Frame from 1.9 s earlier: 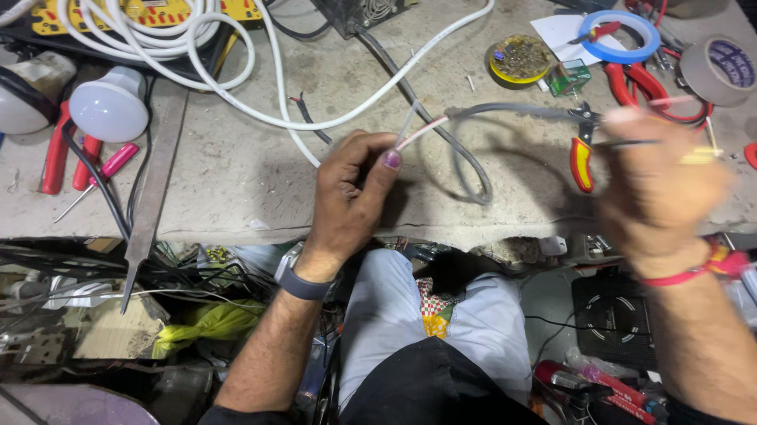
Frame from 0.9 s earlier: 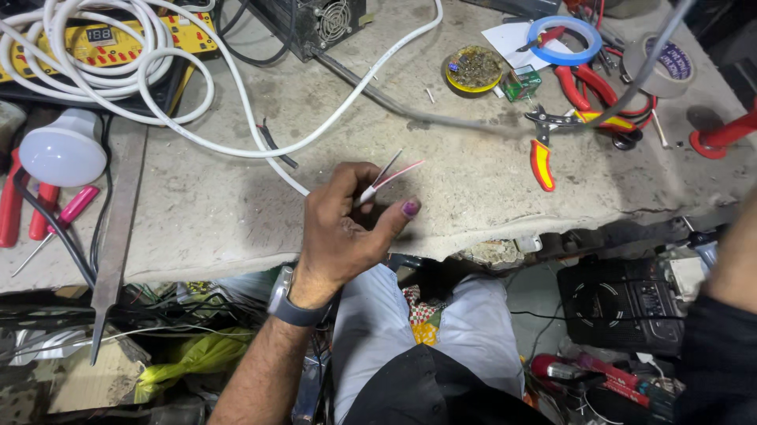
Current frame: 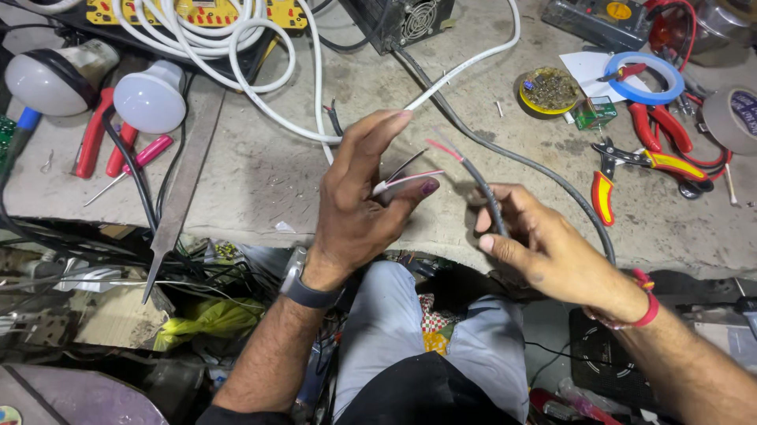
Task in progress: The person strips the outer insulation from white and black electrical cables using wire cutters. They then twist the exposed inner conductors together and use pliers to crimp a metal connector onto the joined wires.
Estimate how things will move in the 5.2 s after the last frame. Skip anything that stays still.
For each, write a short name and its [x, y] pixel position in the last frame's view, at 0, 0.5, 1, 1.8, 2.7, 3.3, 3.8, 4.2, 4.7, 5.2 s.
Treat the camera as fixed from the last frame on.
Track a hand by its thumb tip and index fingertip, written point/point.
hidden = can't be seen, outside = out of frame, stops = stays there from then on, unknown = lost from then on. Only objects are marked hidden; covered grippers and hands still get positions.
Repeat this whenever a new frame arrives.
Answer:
white electrical cable: [324, 142] [313, 148] [329, 166] [332, 165] [329, 166] [334, 172] [336, 168] [342, 167] [345, 169] [339, 173]
dark grey electrical cable: [588, 210] [549, 267] [566, 209] [632, 206] [635, 204] [632, 205] [633, 205] [640, 205] [646, 205] [635, 207]
left hand: [425, 185]/[408, 124] [377, 193]/[398, 173] [426, 222]/[427, 205] [437, 214]/[432, 203] [416, 222]/[411, 211] [432, 225]/[435, 206] [441, 220]/[432, 213] [449, 219]/[444, 208] [441, 221]/[434, 217] [438, 221]/[429, 218]
right hand: [482, 241]/[476, 194] [580, 293]/[565, 242] [606, 211]/[613, 182] [484, 203]/[479, 176] [452, 210]/[451, 197] [456, 219]/[457, 207] [456, 222]/[459, 199] [459, 223]/[463, 186] [488, 213]/[499, 176] [616, 239]/[749, 151]

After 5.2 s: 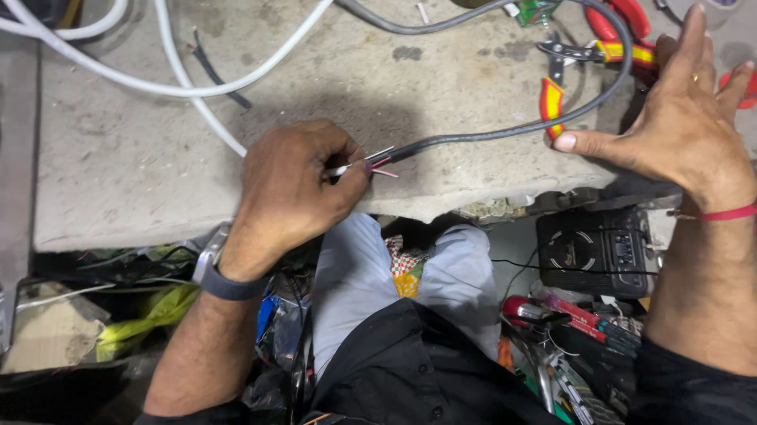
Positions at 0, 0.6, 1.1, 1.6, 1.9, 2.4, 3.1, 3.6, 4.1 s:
dark grey electrical cable: [580, 112] [556, 113] [554, 110] [549, 112] [542, 115] [535, 115] [536, 113] [539, 112] [542, 113]
red and yellow wire stripper: [574, 65] [596, 98] [654, 179] [446, 219] [435, 207] [419, 205] [409, 211] stops
right hand: [566, 149]/[707, 19] [573, 159]/[623, 28] [609, 209]/[634, 141] [491, 288]/[421, 218] [472, 243]/[417, 213] [443, 234]/[405, 223] [413, 251]/[404, 228] [421, 249]/[408, 228] [417, 255]/[400, 228]

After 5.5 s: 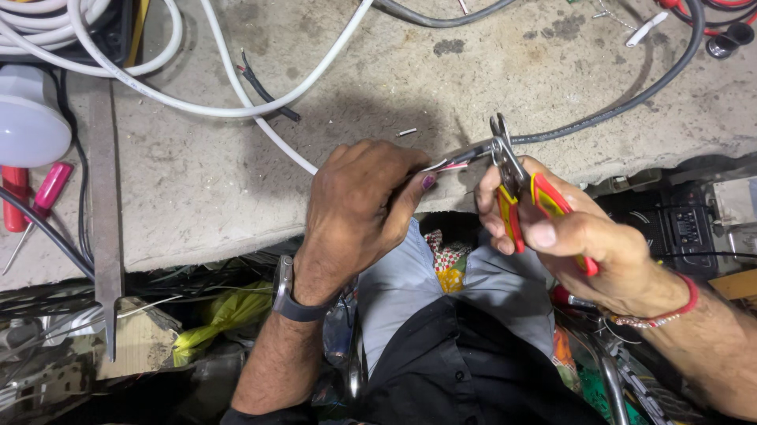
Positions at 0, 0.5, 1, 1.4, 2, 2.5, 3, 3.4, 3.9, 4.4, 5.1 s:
red and yellow wire stripper: [523, 189] [557, 197] [531, 187] [532, 191] [526, 226] [501, 231] [514, 232] [452, 307] [493, 237] [471, 231] [471, 228]
left hand: [428, 181]/[425, 163] [415, 201]/[416, 162] [423, 195]/[426, 173] [421, 192]/[421, 173] [424, 191]/[425, 166] [424, 198]/[423, 156] [437, 197]/[426, 173] [418, 199]/[412, 190] [408, 184]/[408, 167] [427, 194]/[413, 182] [424, 204]/[421, 185]
right hand: [532, 246]/[489, 210] [526, 260]/[509, 175] [519, 251]/[512, 151] [520, 252]/[508, 149] [549, 285]/[483, 229] [531, 256]/[463, 234] [518, 297]/[479, 202] [450, 336]/[433, 244] [530, 277]/[451, 245] [509, 264]/[431, 236] [510, 262]/[431, 232]

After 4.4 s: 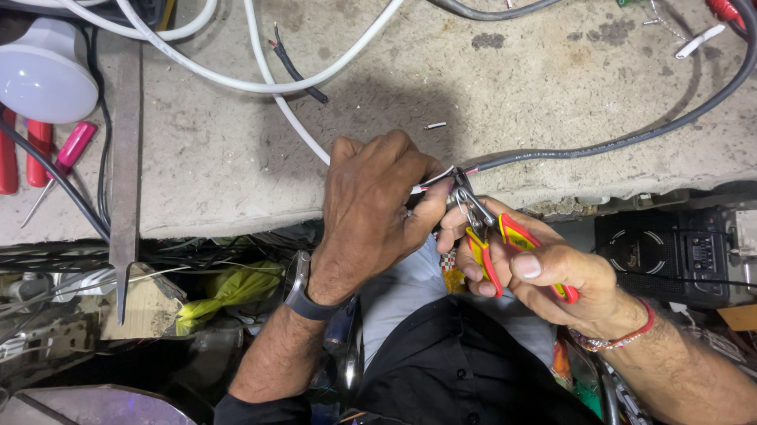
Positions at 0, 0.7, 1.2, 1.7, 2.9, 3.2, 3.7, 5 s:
white electrical cable: [303, 135] [308, 136] [308, 136] [307, 134] [295, 120] [284, 112] [300, 130] [300, 130]
dark grey electrical cable: [679, 123] [679, 123] [679, 123] [679, 123] [679, 123] [679, 123] [716, 122] [710, 126]
red and yellow wire stripper: [491, 233] [491, 230] [497, 228] [495, 229] [507, 278] [560, 210] [617, 230] [644, 248]
left hand: [449, 190]/[435, 177] [444, 200]/[443, 180] [443, 202]/[441, 183] [449, 194]/[444, 182] [424, 169]/[421, 163] [428, 127]/[414, 102] [512, 201]/[496, 158] [574, 162]/[593, 142]
right hand: [529, 270]/[447, 234] [530, 268]/[448, 230] [537, 265]/[453, 235] [534, 265]/[453, 236] [530, 334]/[464, 256] [547, 264]/[552, 174] [605, 310]/[554, 162] [616, 323]/[618, 182]

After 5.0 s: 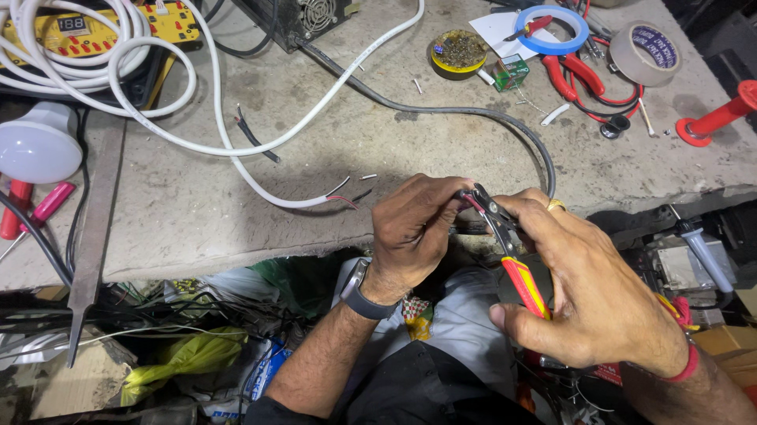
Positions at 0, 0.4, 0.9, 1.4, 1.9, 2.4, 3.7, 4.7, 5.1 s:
dark grey electrical cable: [549, 168] [550, 174] [540, 167] [532, 171] [527, 168] [532, 193] [504, 171] stops
red and yellow wire stripper: [512, 254] [517, 258] [521, 253] [522, 254] [522, 254] [605, 196] [532, 225] [375, 243] [377, 245]
left hand: [462, 197]/[468, 180] [451, 212]/[474, 188] [448, 220]/[479, 189] [464, 218]/[479, 192] [503, 239]/[469, 216] [506, 222]/[441, 204] [344, 218]/[325, 184] [340, 213]/[340, 200] [339, 214]/[340, 202]
right hand: [506, 318]/[487, 206] [508, 306]/[501, 203] [519, 285]/[509, 205] [525, 285]/[506, 207] [527, 293]/[497, 216] [549, 248]/[565, 156] [499, 260]/[516, 182] [391, 291]/[368, 206] [393, 290]/[367, 210]

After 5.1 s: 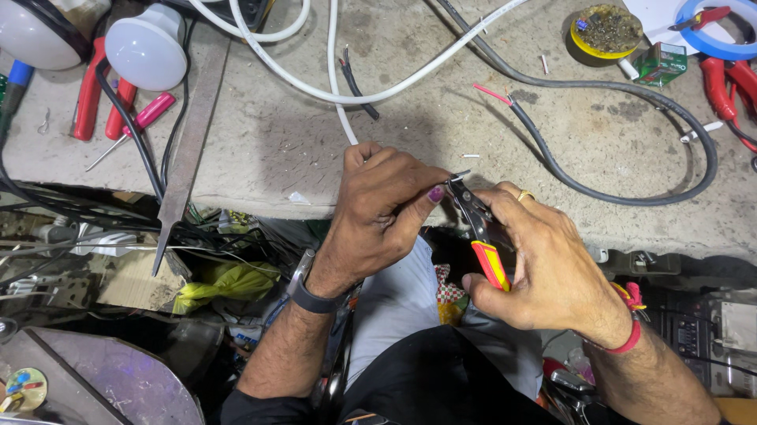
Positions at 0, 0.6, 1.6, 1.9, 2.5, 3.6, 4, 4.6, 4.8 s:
white electrical cable: [345, 123] [354, 122] [345, 122] [341, 113] [353, 127] [360, 136] [365, 139] [367, 141] [371, 146]
dark grey electrical cable: [674, 198] [674, 198] [674, 198] [732, 194] [709, 210] [697, 211] [695, 214] [705, 212] [711, 213]
red and yellow wire stripper: [483, 240] [487, 239] [634, 142] [656, 145] stops
left hand: [440, 194]/[446, 181] [453, 205]/[450, 180] [436, 177]/[431, 165] [437, 182]/[437, 173] [458, 206]/[451, 192] [463, 216]/[466, 211] [464, 226]/[468, 220] [471, 228]/[469, 221] [474, 227]/[468, 221]
right hand: [474, 286]/[467, 195] [480, 274]/[467, 193] [583, 155]/[642, 99] [528, 176]/[531, 155] [505, 218]/[499, 202] [493, 246]/[491, 214] [491, 241]/[488, 221] [495, 239]/[491, 219] [494, 236]/[493, 215]

